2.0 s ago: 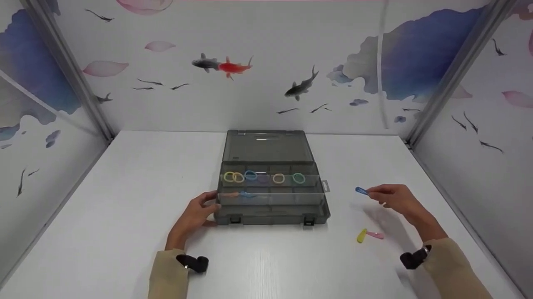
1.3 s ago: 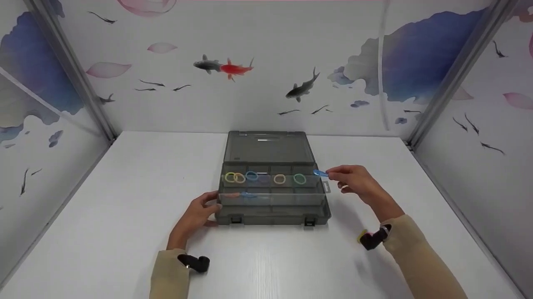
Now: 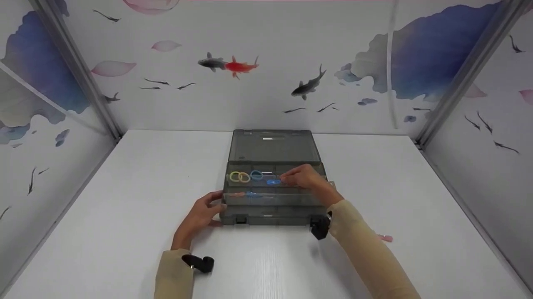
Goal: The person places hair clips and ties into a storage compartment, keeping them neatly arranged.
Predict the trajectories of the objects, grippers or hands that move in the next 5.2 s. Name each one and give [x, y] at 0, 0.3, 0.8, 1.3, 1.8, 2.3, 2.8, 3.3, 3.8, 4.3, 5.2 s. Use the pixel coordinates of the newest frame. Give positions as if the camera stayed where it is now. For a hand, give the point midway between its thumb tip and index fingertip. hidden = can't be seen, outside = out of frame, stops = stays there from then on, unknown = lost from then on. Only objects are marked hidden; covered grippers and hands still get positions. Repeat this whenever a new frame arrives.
blue hair clip: [273, 182] [273, 190] [270, 194] stops
pink hair clip: [385, 238] [385, 238] [385, 238] [385, 238] [385, 238] [385, 238] [385, 238] [385, 238] [384, 238] [384, 238] [382, 225]
right hand: [285, 179] [286, 187] [285, 190] [285, 189] [303, 186] [334, 201] [375, 217] [393, 237] [393, 239] [392, 240] [392, 226]

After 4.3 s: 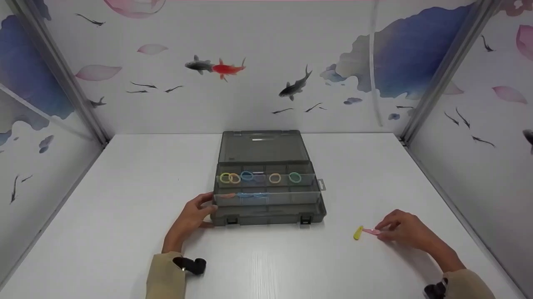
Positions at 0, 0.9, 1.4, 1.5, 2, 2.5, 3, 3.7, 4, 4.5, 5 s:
pink hair clip: [371, 232] [370, 219] [354, 198] [350, 195] [316, 183] [291, 179] [279, 184] [278, 190] stops
right hand: [380, 233] [379, 220] [363, 200] [360, 198] [325, 185] [300, 181] [288, 185] [289, 186] [296, 185] [332, 201] [356, 214]

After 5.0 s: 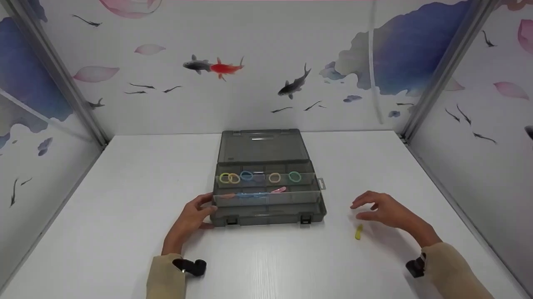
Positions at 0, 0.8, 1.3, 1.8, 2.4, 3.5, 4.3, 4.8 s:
yellow hair clip: [359, 233] [359, 233] [358, 233] [357, 233] [354, 235] [354, 236] [343, 209] [329, 193]
right hand: [356, 213] [362, 224] [363, 226] [363, 228] [362, 229] [362, 233] [355, 210] [339, 193]

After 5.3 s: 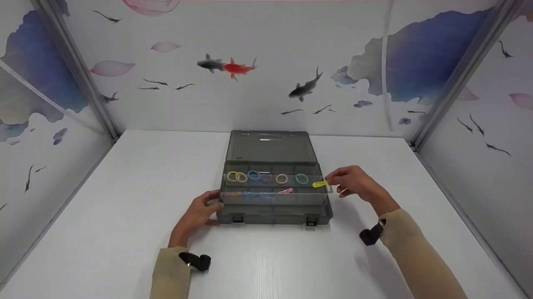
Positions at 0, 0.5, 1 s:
yellow hair clip: [320, 184] [309, 181] [303, 185]
right hand: [330, 182] [319, 180] [314, 181]

